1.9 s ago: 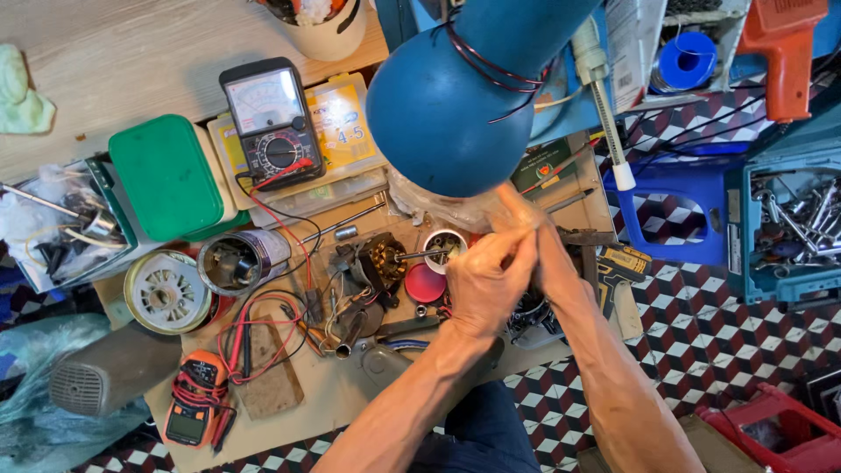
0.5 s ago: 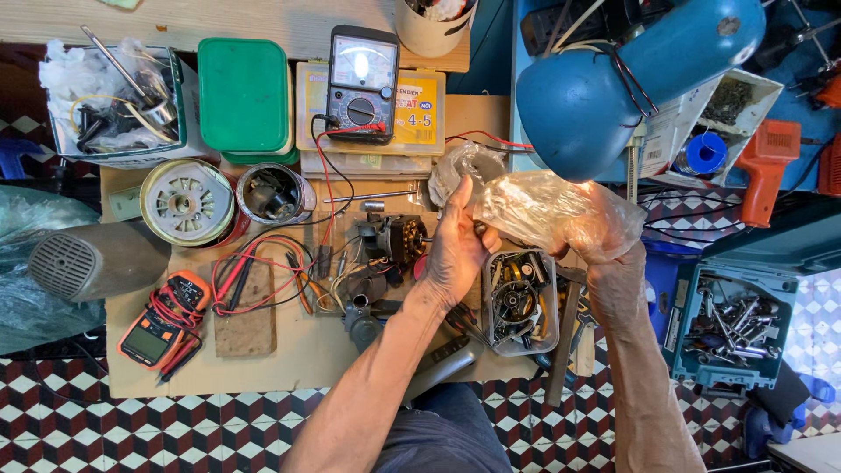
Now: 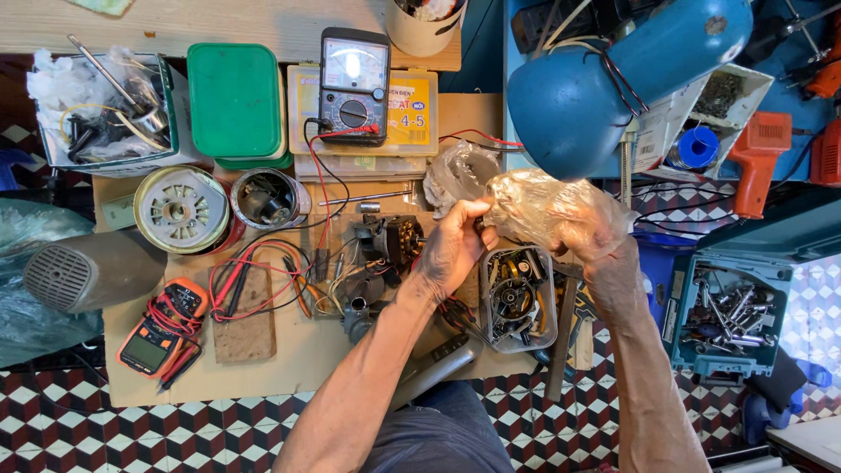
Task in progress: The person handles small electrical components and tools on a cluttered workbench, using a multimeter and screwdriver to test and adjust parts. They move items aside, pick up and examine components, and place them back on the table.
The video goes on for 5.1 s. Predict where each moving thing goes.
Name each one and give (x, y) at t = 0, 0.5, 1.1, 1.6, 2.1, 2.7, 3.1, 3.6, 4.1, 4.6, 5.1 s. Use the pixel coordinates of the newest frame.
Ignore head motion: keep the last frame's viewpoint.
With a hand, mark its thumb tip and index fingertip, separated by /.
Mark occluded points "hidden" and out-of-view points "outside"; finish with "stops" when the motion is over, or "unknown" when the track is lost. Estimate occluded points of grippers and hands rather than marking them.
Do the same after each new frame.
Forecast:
clear plastic bag: (557, 210) (556, 212) (557, 214) (561, 221) (562, 219) (554, 221) (498, 210) (515, 189) stops
small metal bushing: hidden hidden hidden hidden hidden hidden hidden (455, 199) (459, 177) stops
small metal bushing: hidden hidden hidden hidden hidden hidden hidden (512, 206) (471, 177) (461, 173) (461, 173)
left hand: (481, 203)/(491, 203) (502, 202)/(514, 205) (492, 200)/(504, 196) (501, 203)/(510, 203) (506, 204)/(518, 203) (531, 221)/(543, 229) (477, 201)/(481, 190) (443, 203)/(452, 195) (444, 183)/(454, 164) (440, 178)/(446, 168) (440, 176)/(445, 166)
right hand: (563, 229)/(558, 200) (556, 232)/(544, 224) (559, 214)/(548, 211) (552, 222)/(537, 201) (564, 205)/(541, 202) (546, 215)/(544, 215) (505, 185)/(502, 196) (527, 206)/(524, 191) (491, 178)/(483, 167) (480, 175)/(471, 166) (476, 176)/(467, 168)

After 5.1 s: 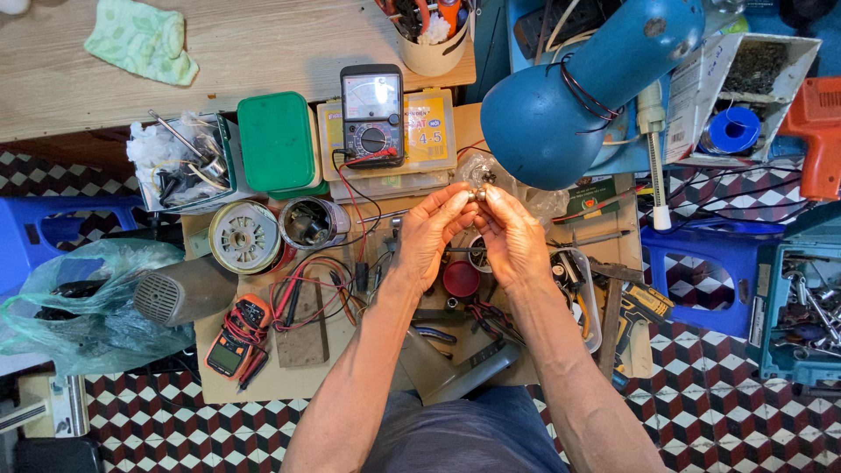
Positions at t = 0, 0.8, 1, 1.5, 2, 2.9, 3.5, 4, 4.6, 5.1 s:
clear plastic bag: (543, 202) (543, 202) (543, 202) (543, 202) (543, 202) (535, 210) (528, 214) (540, 215) (573, 223) (573, 223)
small metal bushing: (473, 196) (475, 195) (479, 194) (494, 200) (495, 205) (465, 214) (468, 217) (484, 213) (503, 209) (505, 209)
small metal bushing: (482, 194) (486, 195) (489, 194) (505, 201) (506, 203) hidden hidden hidden hidden hidden
left hand: (458, 200)/(465, 189) (462, 202)/(462, 182) (466, 202)/(466, 181) (488, 215)/(485, 188) (492, 217)/(490, 191) (452, 216)/(462, 204) (453, 218)/(469, 211) (466, 213)/(485, 201) (501, 221)/(497, 198) (505, 222)/(496, 196)
right hand: (497, 197)/(489, 189) (502, 198)/(494, 188) (507, 198)/(499, 188) (518, 208)/(513, 192) (516, 211)/(514, 196) (566, 202)/(565, 194) (555, 214)/(547, 208) (544, 228)/(534, 218) (522, 231)/(518, 211) (517, 238)/(519, 211)

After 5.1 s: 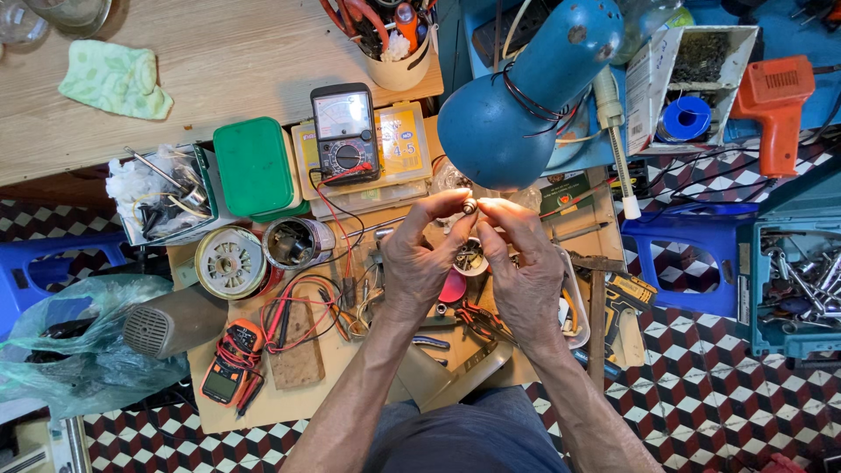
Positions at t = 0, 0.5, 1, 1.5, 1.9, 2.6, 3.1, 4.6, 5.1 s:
small metal bushing: (469, 205) (469, 209) (477, 215) (396, 230) hidden hidden hidden (233, 316) (233, 316)
left hand: (471, 217)/(460, 194) (473, 224)/(454, 194) (482, 229)/(463, 196) (402, 237)/(392, 219) (311, 263)/(318, 268) (267, 380)/(262, 380) (249, 311)/(242, 307) (260, 329)/(260, 323) (350, 356)/(356, 340)
right hand: (483, 231)/(483, 205) (480, 238)/(485, 207) (486, 242)/(492, 210) (505, 292)/(509, 263) (545, 270)/(552, 248) (471, 294)/(479, 272) (450, 385)/(465, 361) (414, 401)/(433, 375) (468, 378)/(483, 349)

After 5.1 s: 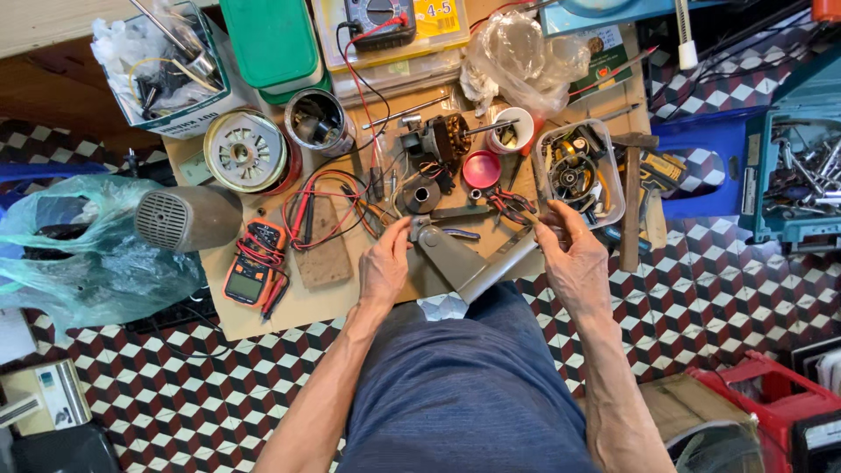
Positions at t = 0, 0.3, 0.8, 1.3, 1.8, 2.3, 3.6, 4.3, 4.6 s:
left hand: (403, 232)/(406, 218) (438, 247)/(438, 246) (447, 251)/(446, 248) (408, 193)/(410, 193) (452, 150)/(399, 139) (446, 150)/(405, 140) (449, 157)/(395, 145) stops
right hand: (540, 228)/(551, 203) (567, 211)/(568, 188) (560, 193)/(554, 173) (542, 167)/(535, 160) (522, 129)/(530, 117) (512, 124)/(513, 128) (468, 146)/(465, 128) (470, 149)/(464, 138) (467, 148)/(465, 141)

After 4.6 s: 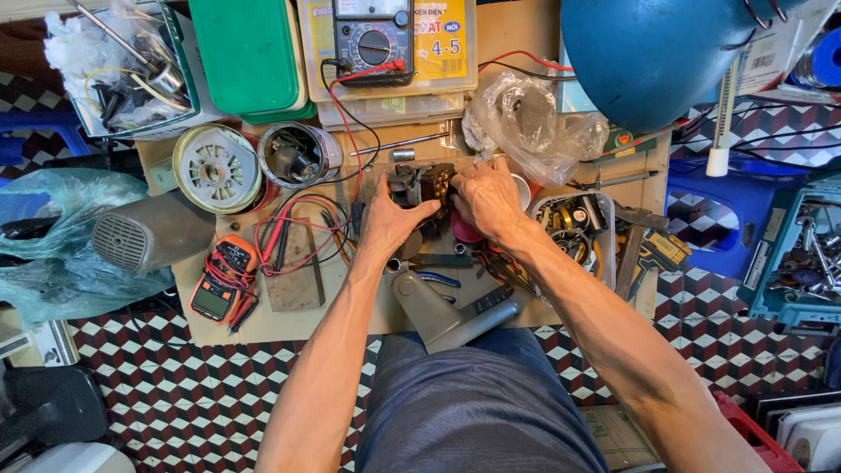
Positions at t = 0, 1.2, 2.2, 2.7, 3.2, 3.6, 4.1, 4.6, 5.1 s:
motor rotor with steel shaft: (448, 185) (462, 191) (526, 229) (543, 267) (530, 274) (523, 280) (522, 279) (526, 286) (534, 287)
left hand: (437, 206)/(381, 172) (441, 206)/(376, 175) (445, 204)/(373, 168) (484, 248)/(486, 227) (490, 269)/(498, 248) (492, 273)/(500, 259) (491, 285)/(497, 266) (501, 276)/(505, 272) (505, 279)/(511, 265)
right hand: (458, 197)/(458, 188) (480, 201)/(478, 188) (541, 251)/(545, 237) (564, 288)/(565, 269) (550, 293)/(537, 279) (547, 295)/(531, 283) (537, 300)/(529, 281) (534, 312)/(538, 293) (540, 312)/(546, 296)

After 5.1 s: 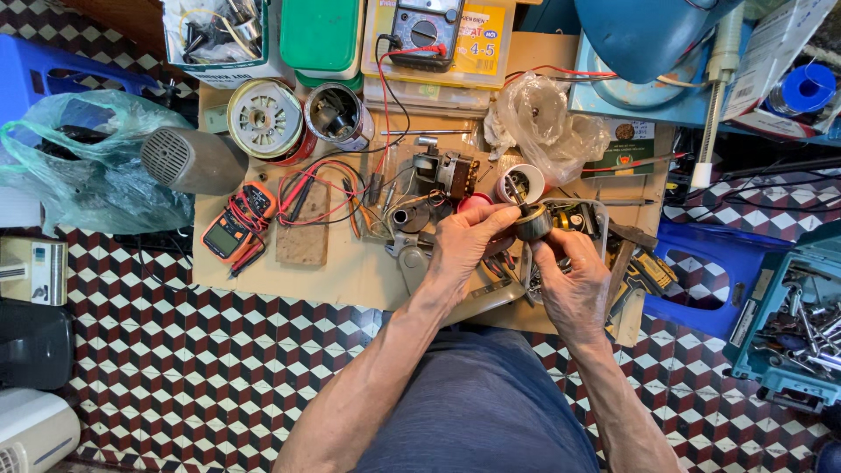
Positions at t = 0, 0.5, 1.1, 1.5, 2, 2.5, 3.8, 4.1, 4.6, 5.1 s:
motor rotor with steel shaft: (532, 222) (539, 225) (543, 221) (546, 220) (566, 221) (572, 227) (530, 240) (531, 242) (520, 250) (501, 241)
left hand: (508, 212)/(514, 210) (515, 214)/(521, 213) (522, 205)/(523, 207) (512, 207)/(523, 205) (507, 203)/(523, 208) (521, 218)/(518, 222) (500, 229)/(510, 211) (501, 231)/(510, 216) (500, 238)/(507, 222) (497, 240)/(516, 222)
right hand: (535, 242)/(541, 231) (541, 247)/(552, 239) (544, 246)/(556, 240) (547, 243)/(552, 234) (568, 243)/(567, 231) (577, 252)/(570, 239) (538, 263)/(538, 248) (537, 268)/(537, 251) (529, 272)/(530, 257) (508, 263)/(502, 252)

